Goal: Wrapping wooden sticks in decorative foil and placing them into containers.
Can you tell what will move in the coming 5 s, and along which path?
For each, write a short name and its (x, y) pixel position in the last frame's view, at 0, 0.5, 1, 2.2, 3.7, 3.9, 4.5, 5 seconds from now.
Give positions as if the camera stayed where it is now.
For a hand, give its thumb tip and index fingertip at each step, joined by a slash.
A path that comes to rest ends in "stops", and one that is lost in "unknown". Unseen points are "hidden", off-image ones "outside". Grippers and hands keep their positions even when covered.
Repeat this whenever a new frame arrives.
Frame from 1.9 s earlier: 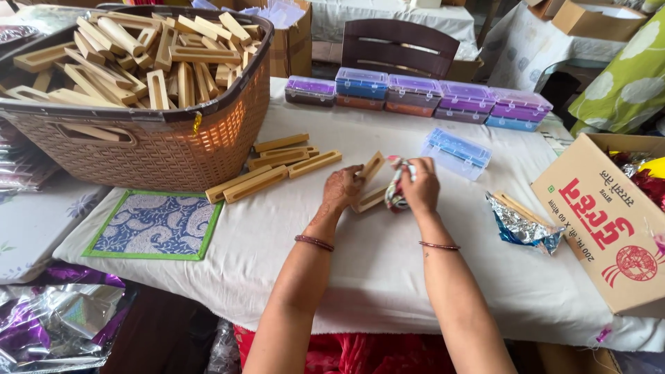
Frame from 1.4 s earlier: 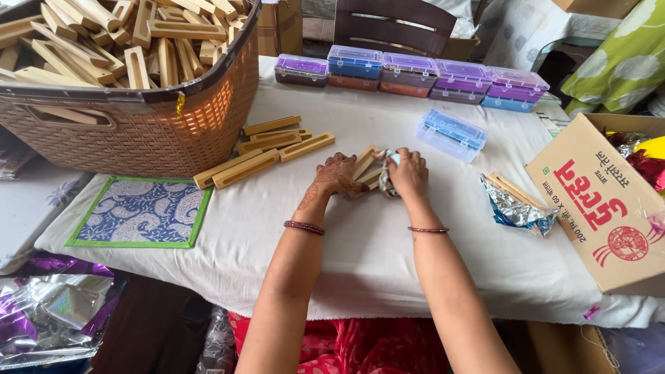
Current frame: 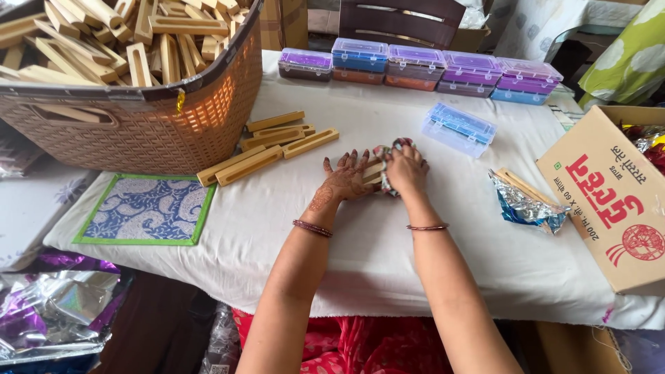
multicolored cloth rag: (391, 166) (397, 162) (409, 170) (379, 169) (375, 147) (361, 148) (408, 133) (403, 141)
pair of slotted wooden sticks: (373, 175) (378, 171) (384, 168) hidden (368, 156) (391, 145) (384, 136) (388, 158)
left hand: (382, 189)/(366, 151) (377, 181)/(366, 143) (379, 189)/(372, 162) (371, 178)/(375, 165) (361, 147)/(366, 148) (363, 147)/(371, 151) (361, 145)/(370, 142) (380, 155)/(387, 155)
right hand: (389, 159)/(392, 150) (370, 172)/(372, 158) (416, 151)/(416, 138) (384, 155)/(381, 146) (385, 148)/(387, 133) (359, 163)/(362, 140) (407, 145)/(406, 128) (406, 144)/(413, 130)

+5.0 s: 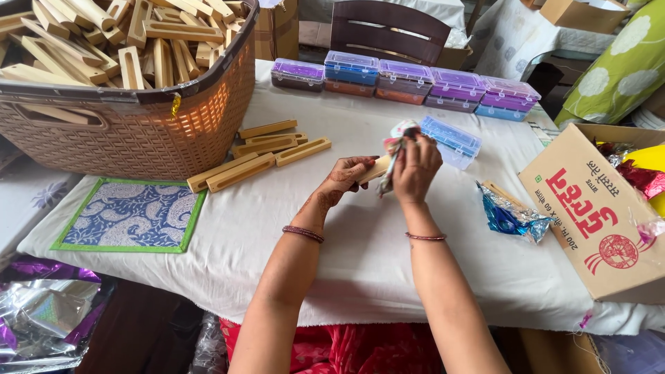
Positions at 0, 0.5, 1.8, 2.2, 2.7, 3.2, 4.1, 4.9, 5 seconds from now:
multicolored cloth rag: (395, 149) (371, 155) (368, 175) (377, 170) (380, 170) (373, 170) (371, 173) (382, 167) (383, 168)
pair of slotted wooden sticks: (380, 165) (375, 171) (354, 193) (354, 169) (364, 187) (357, 172) (355, 182) (356, 191) (355, 192)
left hand: (372, 162)/(379, 162) (356, 181)/(354, 159) (360, 162)/(372, 159) (351, 149)/(352, 144) (370, 167)/(376, 162) (355, 162)/(358, 151) (355, 165)/(359, 158) (359, 177)/(368, 168) (360, 177)/(368, 169)
right hand: (397, 152)/(404, 138) (361, 164)/(365, 155) (360, 163)/(368, 148) (381, 156)/(386, 145) (384, 156)/(388, 140) (369, 162)/(373, 145) (368, 168)/(369, 153) (386, 155)/(385, 138) (386, 155)/(384, 139)

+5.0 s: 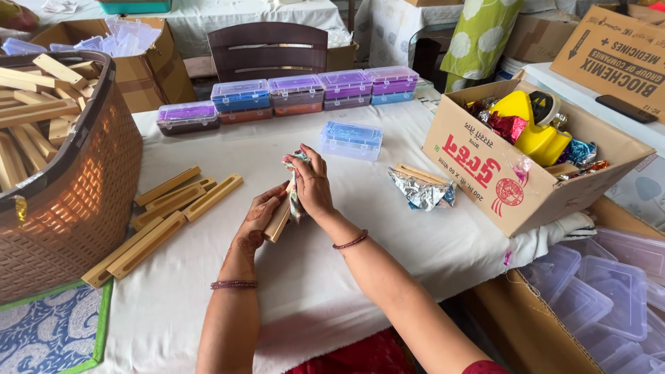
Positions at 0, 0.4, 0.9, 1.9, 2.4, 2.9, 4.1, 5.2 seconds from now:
multicolored cloth rag: (295, 182) (253, 205) (309, 173) (292, 179) (314, 193) (315, 173) (296, 200) (303, 184)
pair of slotted wooden sticks: (282, 211) (258, 183) (298, 199) (296, 197) (295, 197) (279, 174) hidden (291, 190)
left hand: (280, 196)/(287, 185) (244, 181)/(258, 174) (295, 190)/(297, 175) (284, 207)/(272, 199) (286, 211)/(280, 190) (280, 184)/(272, 167) (284, 187)/(294, 182) (281, 205)/(275, 188)
right hand: (294, 169)/(288, 155) (250, 219)/(242, 193) (311, 165)/(301, 150) (278, 186)/(279, 169) (310, 175)/(313, 170) (323, 154)/(324, 143) (277, 187)/(276, 168) (295, 166)/(300, 158)

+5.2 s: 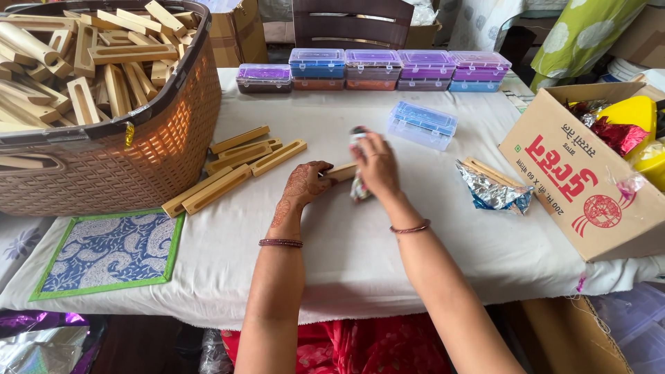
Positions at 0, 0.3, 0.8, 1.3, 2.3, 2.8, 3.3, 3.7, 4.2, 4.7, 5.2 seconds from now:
multicolored cloth rag: (359, 166) (356, 172) (363, 162) (361, 161) (366, 169) (341, 176) (363, 160) (339, 172) (360, 163) (318, 159) (374, 166)
pair of slotted wooden sticks: (345, 171) (343, 175) (346, 171) (344, 171) (345, 170) (350, 168) (345, 169) (336, 176) (352, 171) (337, 139) (347, 155)
left hand: (333, 184)/(329, 167) (329, 191)/(329, 169) (338, 184)/(326, 171) (335, 189)/(328, 171) (334, 189)/(325, 171) (330, 185)/(323, 170) (334, 189)/(325, 170) (333, 187)/(326, 171) (342, 179)/(341, 164) (314, 149)/(329, 146) (336, 157)/(339, 156)
right hand: (354, 147)/(360, 139) (346, 163)/(350, 158) (364, 150)/(366, 143) (356, 154)/(363, 145) (368, 158)/(368, 149) (333, 174)/(330, 164) (365, 150)/(365, 135) (342, 168)/(341, 155) (365, 154)/(370, 139) (311, 175)/(311, 147) (380, 148)/(386, 135)

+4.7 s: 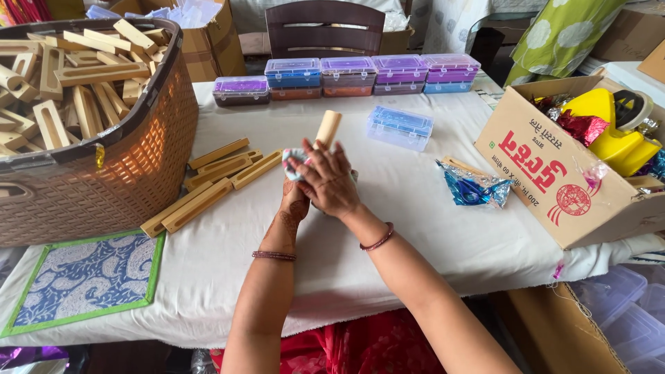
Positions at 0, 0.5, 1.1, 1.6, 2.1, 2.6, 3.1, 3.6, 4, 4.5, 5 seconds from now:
multicolored cloth rag: (301, 166) (358, 170) (321, 151) (362, 148) (323, 174) (333, 158) (336, 163) (347, 152) (330, 185) (367, 196) (367, 175)
pair of slotted wooden sticks: (320, 145) (331, 161) (310, 170) (340, 176) (320, 181) (326, 182) (324, 182) (323, 173) (309, 203) (339, 213) (344, 198)
left hand: (299, 156)/(314, 154) (320, 164)/(324, 163) (301, 164)/(309, 160) (328, 175)/(331, 173) (324, 194)/(313, 168) (321, 195)/(317, 177) (318, 193)/(313, 175) (314, 189)/(309, 169) (293, 222)/(295, 198) (320, 230)/(324, 207) (328, 216)/(327, 193)
right hand: (296, 183)/(294, 155) (364, 152)/(368, 139) (327, 168)/(324, 145) (364, 147)/(373, 127) (336, 170)/(326, 162) (344, 159)/(334, 146) (339, 160)/(343, 147) (356, 141)/(356, 139) (334, 174)/(337, 170) (371, 186)/(375, 180) (376, 167)/(377, 164)

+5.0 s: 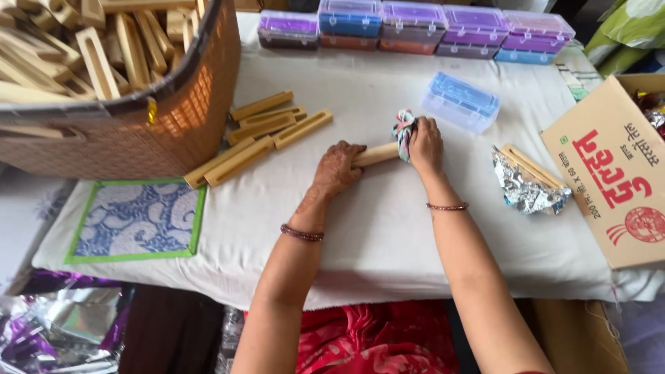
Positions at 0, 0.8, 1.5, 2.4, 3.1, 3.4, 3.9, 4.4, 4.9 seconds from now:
multicolored cloth rag: (404, 134) (398, 119) (373, 122) (374, 125) (388, 125) (379, 127) (412, 116) (383, 118) (407, 137)
pair of slotted wooden sticks: (378, 154) (379, 145) hidden hidden (377, 145) (372, 148) (393, 132) (389, 130) (386, 128)
left hand: (360, 169)/(363, 147) (367, 159)/(367, 133) (360, 158)/(362, 143) (365, 163)/(368, 142) (370, 160)/(367, 139) (367, 160)/(367, 142) (378, 147)/(379, 125) (371, 124)/(384, 127) (371, 128)/(371, 128)
right hand: (415, 127)/(417, 124) (391, 126)/(400, 119) (370, 139)/(373, 121) (375, 137)/(382, 125) (388, 123)/(399, 118) (376, 135)/(375, 118) (419, 116)/(422, 104) (373, 139)/(381, 110) (421, 112)/(427, 114)

